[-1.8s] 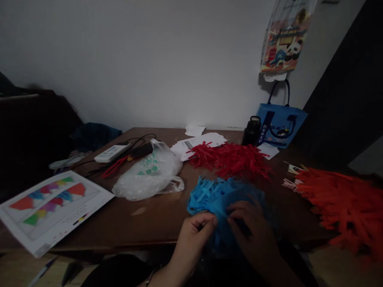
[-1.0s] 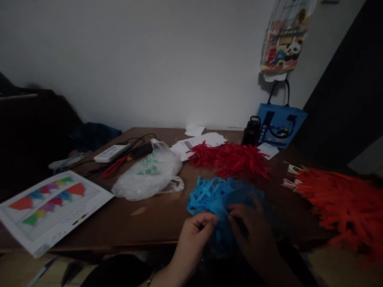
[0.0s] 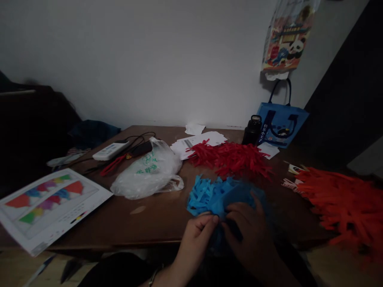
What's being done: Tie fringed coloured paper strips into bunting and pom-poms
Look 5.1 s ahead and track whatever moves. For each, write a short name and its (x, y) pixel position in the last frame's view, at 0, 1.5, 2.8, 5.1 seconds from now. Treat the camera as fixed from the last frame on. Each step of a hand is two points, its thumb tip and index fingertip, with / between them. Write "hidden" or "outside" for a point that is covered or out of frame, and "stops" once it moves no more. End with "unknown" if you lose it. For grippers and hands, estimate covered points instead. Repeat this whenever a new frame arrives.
left hand: (221, 216)/(216, 237) (223, 223)/(223, 231) (219, 223)/(218, 235) unknown
right hand: (227, 221)/(227, 223) (230, 221)/(225, 224) (230, 223)/(226, 227) (276, 195)/(272, 197)

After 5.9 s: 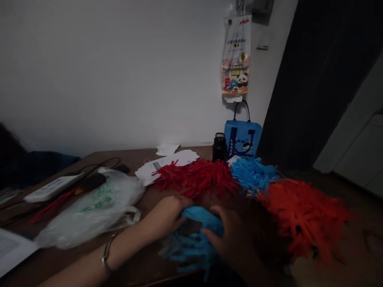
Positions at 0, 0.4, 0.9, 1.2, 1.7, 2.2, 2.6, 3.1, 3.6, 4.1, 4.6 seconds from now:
blue fringed paper sheet: (196, 231) (161, 221) (165, 246) (171, 241) (167, 241) (165, 240) (164, 243) (169, 245) (163, 247) (169, 240) (171, 244)
left hand: (184, 215)/(192, 215) (121, 228)/(146, 218) (152, 285)/(168, 266) (156, 278)/(164, 265) (149, 275)/(158, 270) (145, 264)/(156, 267) (145, 271)/(151, 278) (153, 238)/(153, 244) (152, 235)/(156, 237) (160, 253)/(162, 247) (154, 252)/(154, 258)
right hand: (213, 223)/(211, 211) (198, 222)/(184, 211) (198, 255)/(179, 251) (195, 252)/(185, 252) (185, 253)/(178, 260) (181, 253)/(174, 259) (185, 250)/(175, 258) (187, 231)/(186, 236) (174, 238)/(174, 245) (174, 243)/(174, 251) (188, 238)/(186, 246)

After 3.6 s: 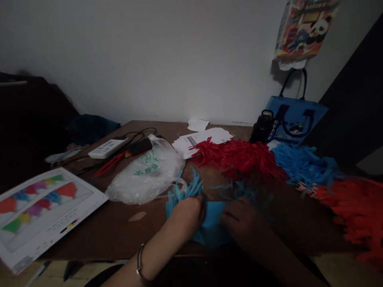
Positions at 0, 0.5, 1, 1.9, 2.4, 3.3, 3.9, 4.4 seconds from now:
blue fringed paper sheet: (214, 218) (221, 214) (220, 217) (214, 213) (215, 212) (219, 215) (215, 215) (215, 215)
left hand: (200, 205)/(202, 207) (212, 224)/(214, 219) (205, 221)/(205, 226) (198, 203)/(199, 205) (210, 213)/(208, 214) (204, 209)/(203, 212) (209, 215)/(208, 218) (210, 215)/(211, 218)
right hand: (225, 214)/(225, 219) (228, 219)/(227, 226) (239, 216)/(235, 222) (227, 204)/(225, 207) (223, 208)/(223, 216) (233, 206)/(233, 209) (218, 213)/(222, 219) (219, 209)/(221, 218)

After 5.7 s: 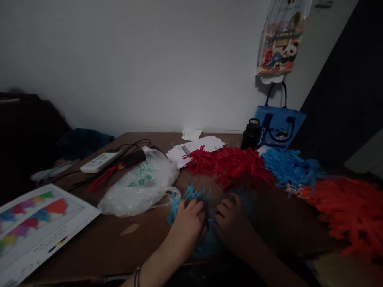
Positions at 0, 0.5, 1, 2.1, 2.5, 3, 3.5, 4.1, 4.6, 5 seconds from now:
blue fringed paper sheet: (211, 222) (216, 205) (214, 207) (208, 208) (213, 212) (219, 209) (215, 229) (213, 227) (209, 229) (208, 227)
left hand: (206, 218)/(204, 220) (213, 241)/(220, 225) (222, 236)/(235, 224) (229, 246)/(231, 229) (224, 252)/(227, 239) (221, 264)/(229, 250) (197, 213)/(199, 207) (194, 213)/(198, 214) (194, 215)/(204, 208) (186, 212)/(199, 203)
right hand: (212, 217)/(215, 221) (232, 194)/(228, 195) (227, 204)/(223, 208) (209, 184)/(203, 185) (209, 183)/(205, 184) (217, 174)/(213, 179) (218, 200)/(209, 199) (234, 204)/(227, 203) (233, 220)/(221, 215) (240, 214)/(227, 211)

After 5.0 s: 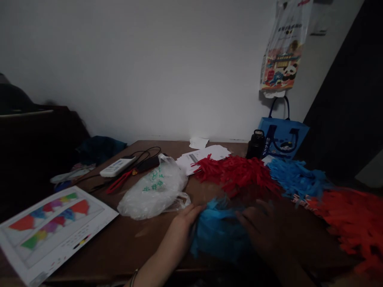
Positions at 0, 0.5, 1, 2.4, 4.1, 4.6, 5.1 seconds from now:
blue fringed paper sheet: (218, 231) (212, 216) (226, 218) (222, 263) hidden hidden hidden
blue fringed paper sheet: hidden (252, 187) hidden (227, 187) stops
left hand: (198, 216)/(209, 209) (182, 207)/(193, 197) (213, 266)/(229, 250) (220, 252)/(232, 255) (170, 185)/(174, 187) (173, 175)/(170, 178) (215, 241)/(212, 239)
right hand: (249, 219)/(236, 216) (281, 197)/(278, 191) (256, 248)/(249, 239) (231, 250)/(223, 244) unknown

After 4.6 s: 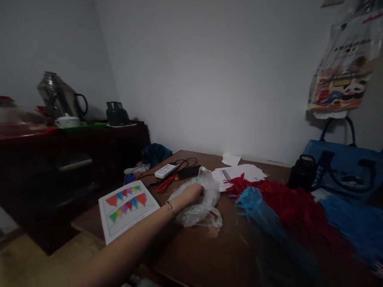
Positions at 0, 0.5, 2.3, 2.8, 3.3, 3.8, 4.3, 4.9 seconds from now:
blue fringed paper sheet: hidden hidden (280, 282) outside (345, 270) (363, 258) stops
blue fringed paper sheet: (263, 215) (263, 215) (263, 215) (263, 215) (263, 215) (263, 213) (254, 256) (261, 279)
left hand: (210, 187)/(207, 190) (258, 278)/(252, 275) outside (237, 281)/outside unknown

